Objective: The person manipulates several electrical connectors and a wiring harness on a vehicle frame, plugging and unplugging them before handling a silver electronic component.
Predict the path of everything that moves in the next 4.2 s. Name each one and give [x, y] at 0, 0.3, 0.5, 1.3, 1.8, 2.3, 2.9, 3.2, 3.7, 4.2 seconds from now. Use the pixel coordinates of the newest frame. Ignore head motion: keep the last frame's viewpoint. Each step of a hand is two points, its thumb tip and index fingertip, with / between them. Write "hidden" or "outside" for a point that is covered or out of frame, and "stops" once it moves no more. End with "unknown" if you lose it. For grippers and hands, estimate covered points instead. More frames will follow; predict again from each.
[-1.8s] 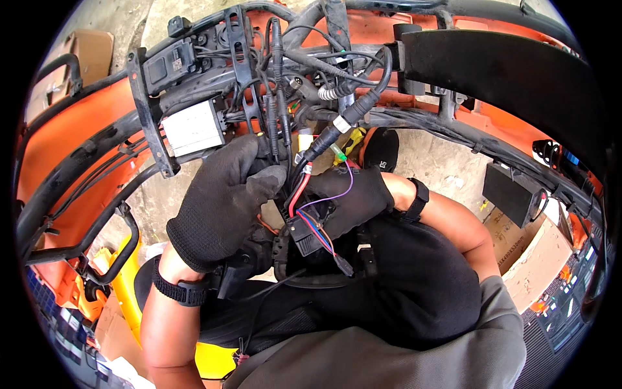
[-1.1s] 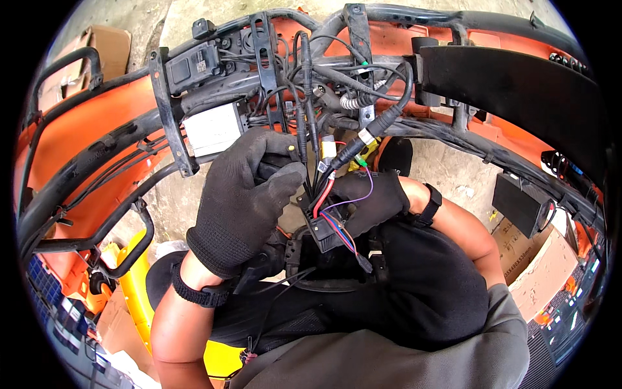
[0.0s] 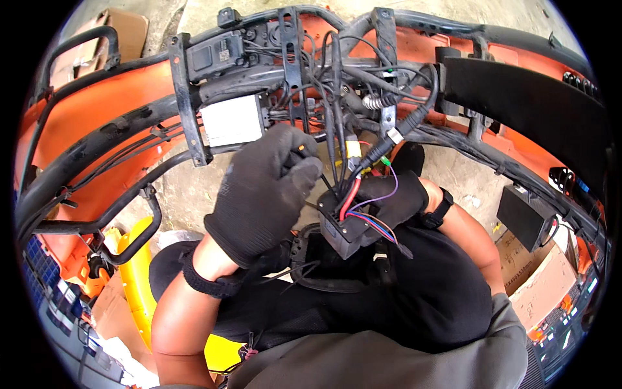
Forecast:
silver controller box with wires: [344, 230] [356, 229] [359, 229] [373, 225] [374, 210] [372, 205] [410, 185] [413, 188] [409, 196] [406, 199]
left hand: [316, 168]/[309, 156] [316, 173]/[310, 169] [325, 193]/[319, 185] [373, 252]/[339, 164] [360, 244]/[350, 163] [363, 240]/[330, 155] [385, 222]/[392, 152] [383, 232]/[384, 151] [384, 232]/[384, 156] [383, 228]/[381, 157]
right hand: [364, 241]/[331, 211] [380, 246]/[337, 207] [382, 244]/[341, 201] [388, 203]/[381, 166] [370, 181]/[363, 134] [355, 161]/[346, 106] [322, 126]/[312, 75] [321, 118]/[311, 62] [325, 133]/[318, 66] [339, 185]/[322, 121]

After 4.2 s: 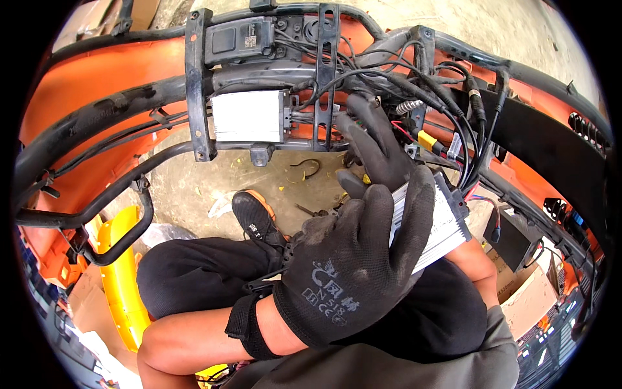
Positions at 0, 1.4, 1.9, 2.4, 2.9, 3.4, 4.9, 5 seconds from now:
silver controller box with wires: [433, 224] [427, 228] [330, 156] [273, 122] [250, 126] [257, 124] [241, 119] [241, 119]
left hand: [403, 249]/[417, 180] [399, 265]/[404, 181] [272, 192]/[307, 91] [231, 126]/[266, 69] [213, 140]/[230, 83] [232, 150]/[240, 76] [300, 131]/[309, 99] [324, 137]/[334, 108]
right hand: [362, 201]/[353, 131] [358, 185]/[343, 135] [363, 196]/[358, 154] [370, 209]/[360, 173] [378, 199]/[371, 161] [375, 197]/[371, 176] [385, 166]/[376, 167] [385, 169]/[376, 167]

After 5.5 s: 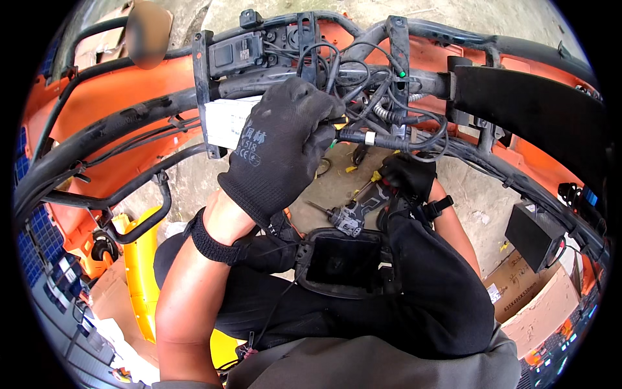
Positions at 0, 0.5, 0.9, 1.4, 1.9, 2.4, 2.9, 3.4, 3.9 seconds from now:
black cable with yellow-tipped plug: [338, 105] [318, 107] [307, 112] [280, 79] [267, 73] [271, 74] [272, 77] [278, 80] [309, 104]
left hand: [321, 131]/[334, 108] [307, 124]/[327, 100] [304, 129]/[322, 111] [280, 103]/[294, 84] [275, 92]/[282, 80] [279, 96]/[289, 82] [278, 97]/[289, 85] [285, 99]/[294, 91] [302, 131]/[302, 122]

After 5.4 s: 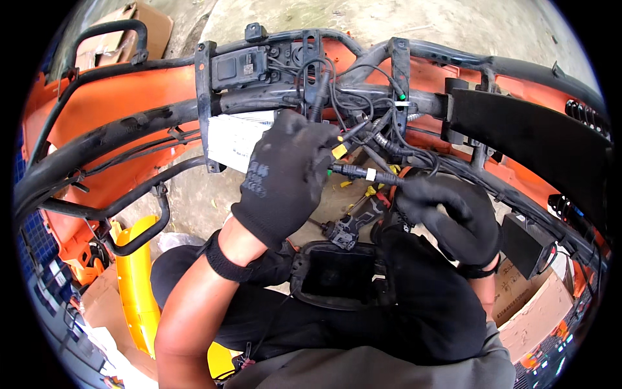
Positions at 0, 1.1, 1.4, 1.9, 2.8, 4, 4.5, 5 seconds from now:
black cable with yellow-tipped plug: [342, 137] [316, 167] [302, 158] [304, 155] [311, 148] [306, 118] [302, 102] [313, 122]
dusty gray cable with connector: [377, 160] [377, 160] [377, 160] [377, 160] [377, 160] [441, 143] [392, 176] [380, 179]
left hand: [317, 155]/[327, 132] [327, 154]/[320, 148] [322, 144]/[317, 139] [325, 141]/[319, 135] [320, 152]/[314, 147] [320, 134]/[311, 126] [315, 120]/[306, 116] [315, 138]/[311, 129]
right hand: [424, 219]/[411, 188] [394, 132]/[391, 114] [393, 126]/[390, 109] [393, 133]/[385, 116] [409, 136]/[409, 116] [477, 154]/[450, 149] [433, 207]/[422, 202] [402, 196]/[386, 177]

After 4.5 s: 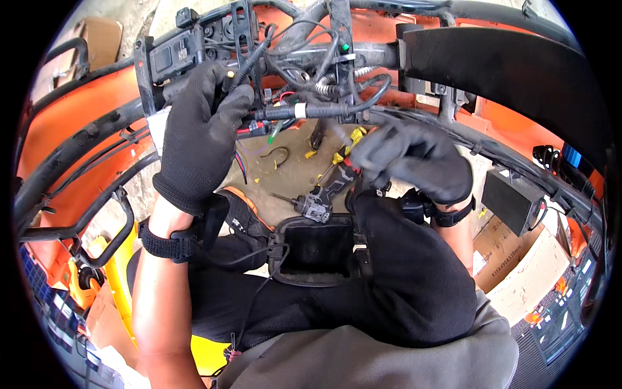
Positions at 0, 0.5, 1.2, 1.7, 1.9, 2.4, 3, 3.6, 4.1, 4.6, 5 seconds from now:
black cable with yellow-tipped plug: [232, 74] [248, 92] [256, 108] [254, 97] [255, 98] [266, 105] [265, 104] [264, 111] [269, 107] stops
dusty gray cable with connector: [342, 136] [336, 144] [327, 150] [270, 162] [272, 160] [291, 125] [305, 119] stops
left hand: [247, 89]/[240, 88] [253, 109]/[247, 100] [260, 117]/[260, 101] [253, 113]/[256, 93] [255, 113]/[261, 95] [261, 118]/[264, 98] [262, 119]/[265, 97] [261, 127]/[265, 98] [266, 130]/[264, 102] [266, 135]/[264, 114] [263, 129]/[263, 110]
right hand: [395, 166]/[382, 161] [362, 158]/[342, 140] [341, 171]/[321, 138] [297, 215]/[286, 207] [300, 204]/[285, 198] [335, 158]/[315, 154] [344, 147]/[325, 151] [341, 142]/[331, 152] [344, 149]/[329, 149] [345, 152]/[327, 148] [339, 157]/[327, 151]

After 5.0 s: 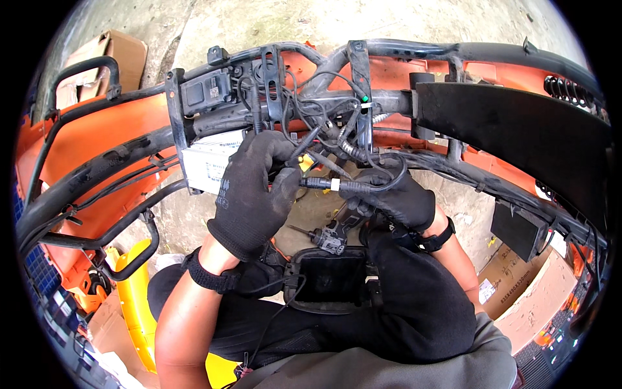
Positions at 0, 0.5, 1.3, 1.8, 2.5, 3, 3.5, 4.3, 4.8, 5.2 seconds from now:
black cable with yellow-tipped plug: [295, 153] [270, 139] [299, 156] [313, 160] [314, 157] [306, 162] [300, 165] [305, 159] [306, 159] [315, 156]
dusty gray cable with connector: [328, 161] [327, 161] [326, 174] [339, 173] stops
left hand: [290, 171]/[290, 154] [276, 150]/[275, 140] [293, 173]/[292, 152] [299, 185]/[302, 157] [297, 183]/[301, 158] [289, 176]/[289, 161] [286, 177]/[285, 159] [289, 182]/[290, 160] [291, 184]/[294, 162] [291, 186]/[302, 165]

